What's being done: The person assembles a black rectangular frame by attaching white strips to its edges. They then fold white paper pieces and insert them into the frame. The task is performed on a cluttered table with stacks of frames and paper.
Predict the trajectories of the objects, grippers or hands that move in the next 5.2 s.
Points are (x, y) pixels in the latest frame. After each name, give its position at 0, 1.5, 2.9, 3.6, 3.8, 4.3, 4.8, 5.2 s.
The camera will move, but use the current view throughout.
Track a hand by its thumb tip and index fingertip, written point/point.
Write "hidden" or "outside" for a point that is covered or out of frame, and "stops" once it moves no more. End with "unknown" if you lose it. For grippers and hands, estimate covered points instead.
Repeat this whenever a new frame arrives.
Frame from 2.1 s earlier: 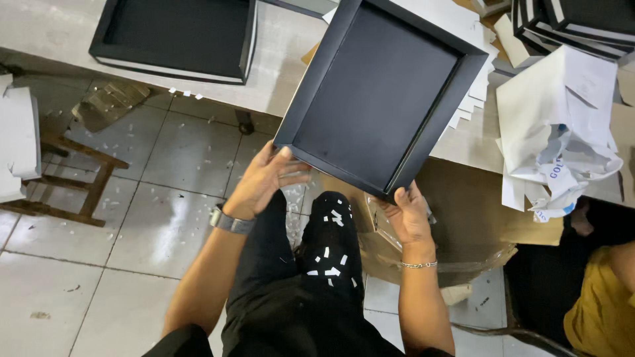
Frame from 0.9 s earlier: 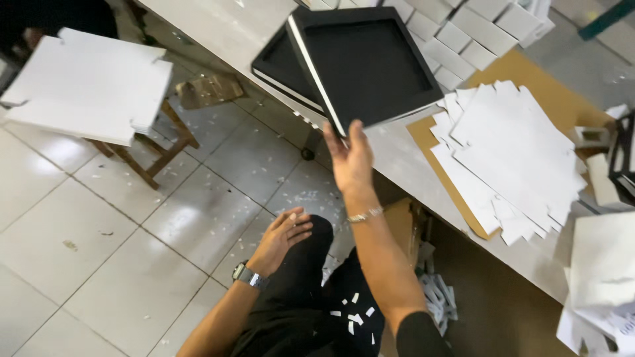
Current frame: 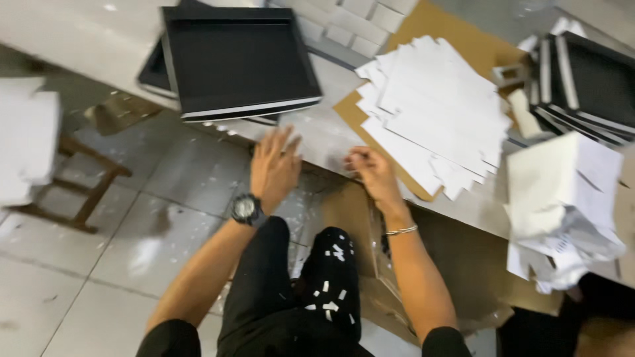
black and white cardboard box blank: (443, 107) (406, 144) (401, 130) stops
left hand: (300, 154)/(299, 139) (356, 175)/(369, 168) (368, 148)/(379, 135) (369, 161)/(382, 142) (367, 163)/(373, 148) (372, 161)/(374, 149) stops
right hand: (353, 155)/(351, 148) (430, 205)/(420, 186) (393, 190)/(407, 164) (420, 180)/(424, 158) (419, 178)/(419, 163) stops

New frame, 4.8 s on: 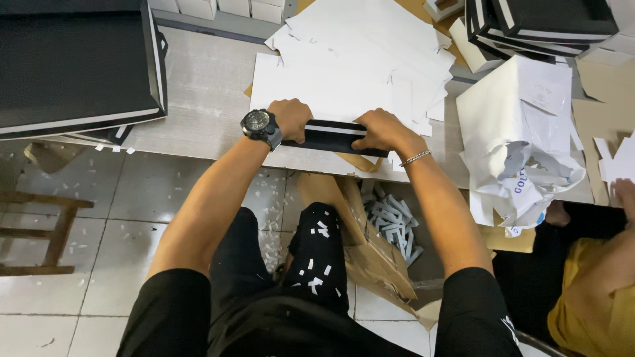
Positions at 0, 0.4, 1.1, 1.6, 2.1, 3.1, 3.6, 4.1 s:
black and white cardboard box blank: (323, 102) (325, 101) (444, 41) (343, 114) (338, 110) (342, 98) stops
left hand: (299, 140)/(301, 128) (301, 138)/(302, 125) (370, 164)/(394, 112) (315, 161)/(326, 149) (307, 158)/(314, 155) (310, 134)/(320, 113) (319, 142)/(326, 107) (318, 139)/(318, 129)
right hand: (354, 149)/(354, 134) (356, 146)/(353, 130) (433, 106)/(422, 97) (337, 204)/(336, 199) (375, 167)/(360, 159) (317, 171)/(321, 141) (369, 157)/(373, 136) (353, 148)/(356, 134)

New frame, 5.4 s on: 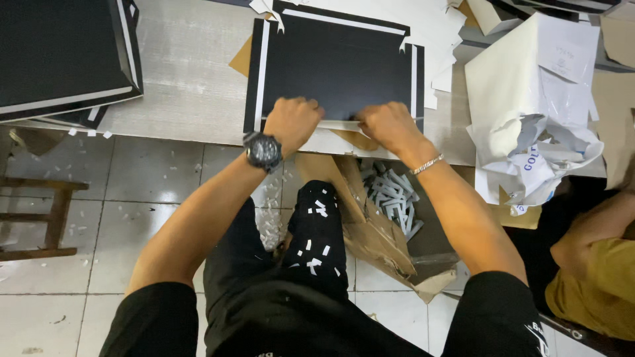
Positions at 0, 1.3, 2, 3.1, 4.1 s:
left hand: (312, 120)/(313, 121) (306, 120)/(310, 125) (284, 108)/(304, 108) (309, 133)/(321, 123) (294, 163)/(316, 124)
right hand: (362, 129)/(365, 125) (386, 139)/(387, 133) (398, 127)/(397, 113) (379, 137)/(369, 125) (374, 144)/(381, 120)

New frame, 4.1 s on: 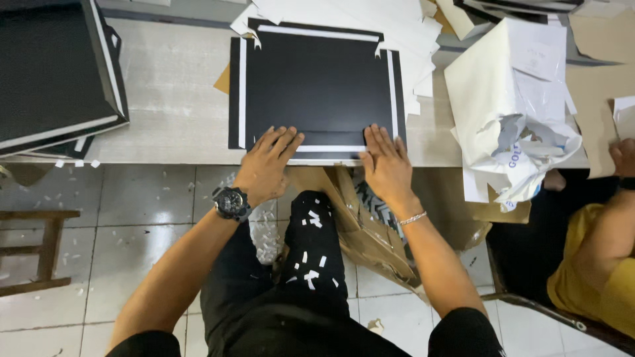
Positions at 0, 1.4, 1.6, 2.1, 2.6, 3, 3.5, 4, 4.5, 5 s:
black and white cardboard box blank: (317, 91) (316, 82) (317, 81) (313, 76) (314, 79) (312, 81) stops
left hand: (283, 176)/(301, 136) (291, 116)/(294, 100) (291, 116)/(294, 104) (283, 116)/(285, 110) (277, 116)/(287, 107) (282, 120)/(289, 120) (285, 152)/(290, 121) (286, 146)/(290, 118) (286, 150)/(289, 120) (282, 143)/(286, 122)
right hand: (360, 151)/(365, 127) (337, 119)/(336, 110) (334, 118)/(334, 110) (336, 118)/(336, 111) (319, 117)/(318, 107) (320, 120)/(324, 124) (287, 149)/(302, 112) (351, 142)/(363, 118) (286, 147)/(300, 119) (367, 140)/(378, 119)

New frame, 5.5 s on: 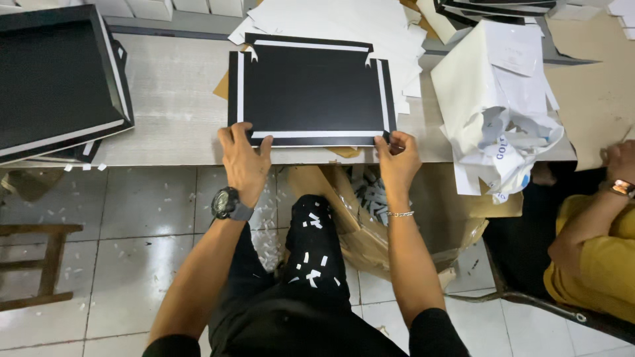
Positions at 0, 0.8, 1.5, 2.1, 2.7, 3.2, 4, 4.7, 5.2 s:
black and white cardboard box blank: (311, 94) (309, 102) (274, 120) (306, 101) (301, 91) stops
left hand: (269, 139)/(250, 128) (258, 138)/(244, 135) (268, 156)/(242, 121) (286, 168)/(294, 151) (276, 150)/(275, 150) (289, 136)/(291, 118) (290, 146)/(298, 120) (286, 146)/(292, 133) (283, 148)/(292, 135)
right hand: (376, 138)/(394, 134) (380, 152)/(379, 153) (362, 198)/(407, 176) (339, 161)/(322, 147) (329, 154)/(333, 150) (310, 156)/(291, 124) (320, 142)/(317, 117) (322, 147)/(320, 139) (330, 144)/(326, 134)

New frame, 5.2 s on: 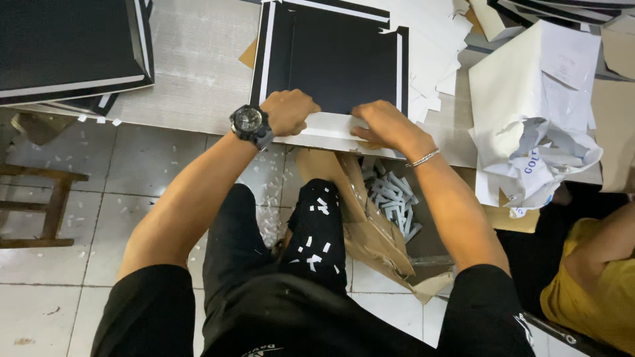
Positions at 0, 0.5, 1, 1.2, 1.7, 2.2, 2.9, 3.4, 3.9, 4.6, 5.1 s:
left hand: (305, 128)/(315, 115) (301, 141)/(314, 131) (296, 161)/(315, 131) (294, 159)/(314, 131) (303, 122)/(307, 122) (309, 120)/(314, 109) (298, 117)/(310, 106) (289, 115)/(302, 107) (284, 112)/(301, 106) (288, 134)/(301, 121) (290, 143)/(300, 122)
right hand: (354, 131)/(351, 119) (351, 145)/(348, 136) (300, 165)/(321, 128) (354, 160)/(365, 132) (349, 137)/(348, 125) (341, 128)/(346, 122) (322, 129)/(323, 116) (324, 126)/(327, 119) (358, 128)/(360, 119) (362, 134)/(358, 130) (290, 152)/(309, 114)

